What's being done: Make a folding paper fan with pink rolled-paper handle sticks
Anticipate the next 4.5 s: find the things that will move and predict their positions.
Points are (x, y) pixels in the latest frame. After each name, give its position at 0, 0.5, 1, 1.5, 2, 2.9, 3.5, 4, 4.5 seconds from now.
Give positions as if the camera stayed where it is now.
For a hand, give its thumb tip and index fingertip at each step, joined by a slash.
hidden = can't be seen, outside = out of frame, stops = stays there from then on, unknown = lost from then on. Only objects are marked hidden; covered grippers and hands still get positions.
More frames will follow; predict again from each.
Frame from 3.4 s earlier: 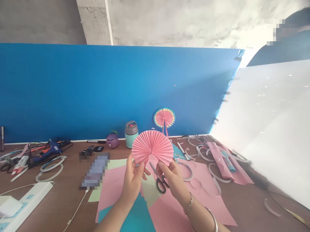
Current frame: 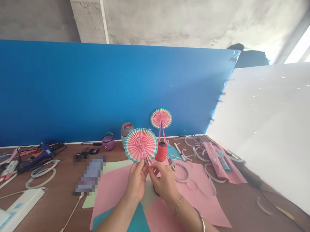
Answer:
pink pleated paper fan with blue rim: (141, 146) (140, 147) (139, 146) (153, 151) (156, 167) (154, 174) (155, 177) (156, 174) (156, 174)
left hand: (145, 159)/(144, 162) (146, 161)/(142, 161) (144, 160)/(140, 160) (152, 165)/(151, 160) (151, 177)/(152, 174) (146, 182)/(146, 181) (147, 176)/(145, 174) (148, 170)/(151, 173) (148, 169)/(151, 173)
right hand: (151, 170)/(150, 172) (148, 171)/(148, 173) (147, 176)/(146, 177) (165, 158)/(163, 156) (160, 167)/(157, 171) (154, 174)/(153, 176) (157, 173)/(152, 175) (154, 169)/(150, 170) (157, 168)/(154, 172)

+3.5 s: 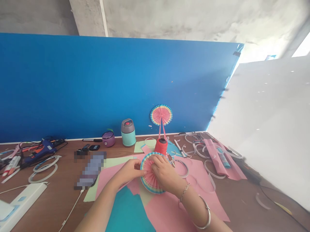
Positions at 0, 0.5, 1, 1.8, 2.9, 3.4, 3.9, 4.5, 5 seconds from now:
pink pleated paper fan with blue rim: (155, 173) (156, 170) (156, 169) (159, 166) (159, 150) (127, 131) (27, 137) (134, 120) (141, 113)
left hand: (146, 171)/(144, 170) (147, 166)/(151, 169) (148, 165)/(151, 169) (142, 160)/(147, 161) (142, 159)/(144, 160) (116, 148)/(116, 148) (45, 151)/(45, 152) (131, 137)/(131, 139) (143, 126)/(143, 127)
right hand: (156, 169)/(152, 171) (154, 165)/(150, 166) (156, 164)/(154, 168) (161, 160)/(159, 166) (173, 146)/(170, 142) (175, 146)/(170, 143) (173, 147)/(167, 146) (167, 150)/(163, 153) (161, 154)/(160, 160)

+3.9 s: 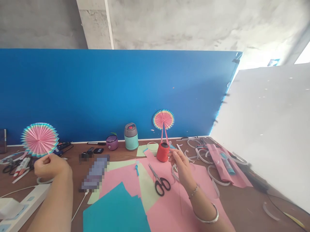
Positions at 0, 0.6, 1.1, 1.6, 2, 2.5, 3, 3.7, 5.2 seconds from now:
pink pleated paper fan with blue rim: (40, 139) (137, 124) (143, 118) (148, 121) (148, 121) (146, 118) (145, 118) hidden (149, 116)
left hand: (55, 152)/(55, 154) (134, 141)/(134, 142) (146, 130)/(146, 131) (149, 133)/(146, 134) (149, 136)/(144, 134) (150, 131)/(147, 129) (150, 131)/(147, 129) unknown
right hand: (175, 152)/(169, 150) (169, 154)/(165, 157) (164, 158)/(162, 164) (161, 160)/(161, 168) (160, 161)/(160, 167) (160, 161)/(160, 167) (159, 161)/(159, 167) (159, 162)/(158, 168) (158, 163)/(157, 170)

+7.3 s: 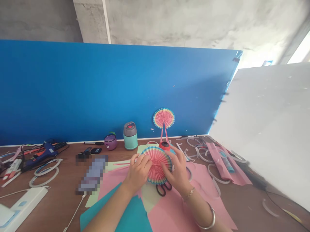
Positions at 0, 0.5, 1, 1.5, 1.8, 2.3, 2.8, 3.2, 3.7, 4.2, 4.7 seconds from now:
pink pleated paper fan with blue rim: (156, 165) (154, 169) (155, 168) (155, 171) (156, 172) (156, 173) (154, 172) (155, 170) (158, 164) (160, 163) (160, 161)
left hand: (146, 164)/(151, 166) (148, 167)/(153, 167) (149, 166)/(152, 169) (149, 167)/(153, 170) (149, 167)/(152, 170) (149, 168)/(151, 171) (150, 168)/(150, 171) (152, 166)/(152, 168) (150, 162)/(151, 164) (145, 160)/(147, 163) (143, 158)/(146, 159)
right hand: (163, 162)/(162, 152) (158, 168)/(155, 169) (158, 168)/(153, 168) (158, 167)/(154, 170) (157, 168)/(153, 171) (157, 168)/(153, 171) (158, 169)/(152, 171) (160, 167)/(156, 161) (162, 160)/(160, 159) (164, 160)/(163, 159) (167, 159)/(164, 156)

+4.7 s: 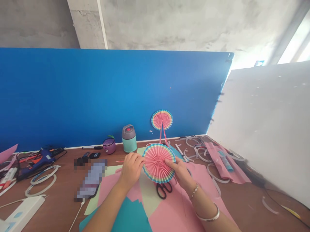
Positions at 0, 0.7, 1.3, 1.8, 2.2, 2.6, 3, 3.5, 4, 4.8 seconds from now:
pink pleated paper fan with blue rim: (159, 163) (143, 131) (144, 119) stops
pink pleated paper fan with yellow and blue rim: (162, 120) (162, 120) (162, 120) (162, 120) (162, 120) (162, 120) (165, 118) (164, 112) (161, 114) (164, 129)
left hand: (142, 161)/(145, 162) (134, 143)/(136, 144) (142, 130)/(143, 130) (143, 129)/(144, 130) (144, 130)/(144, 131) (159, 130)/(157, 130) (163, 125)/(163, 125) (162, 119)/(164, 119) (159, 126)/(159, 126) (153, 145)/(153, 141)
right hand: (167, 160)/(164, 157) (170, 156)/(168, 156) (166, 159)/(164, 160) (164, 163)/(162, 163) (164, 163)/(162, 163) (166, 160)/(164, 160) (169, 158)/(167, 158) (171, 156)/(169, 157) (175, 155)/(184, 144) (164, 160)/(161, 165)

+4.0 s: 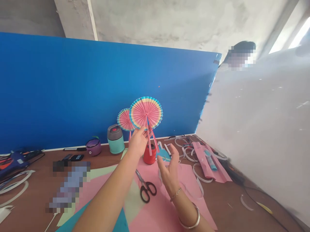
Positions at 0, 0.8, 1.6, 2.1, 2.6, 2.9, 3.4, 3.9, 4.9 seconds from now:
pink pleated paper fan with blue rim: (127, 120) (127, 120) (113, 124) outside outside outside hidden hidden hidden
pink pleated paper fan with yellow and blue rim: (146, 114) (150, 130) (156, 128) (155, 128) (142, 122) (133, 112) (149, 120) (150, 119) (151, 122)
left hand: (145, 126)/(145, 127) (139, 146)/(140, 142) (106, 141)/(110, 148) (42, 147)/(42, 143) (135, 117)/(132, 116) (129, 110)/(125, 110) (143, 116)/(142, 116) stops
right hand: (160, 157)/(170, 145) (148, 162)/(146, 167) (152, 160)/(151, 165) (152, 160)/(150, 165) (149, 163)/(149, 157) (150, 163)/(149, 157) (147, 167)/(145, 162) (145, 169)/(142, 166) (145, 169)/(141, 171)

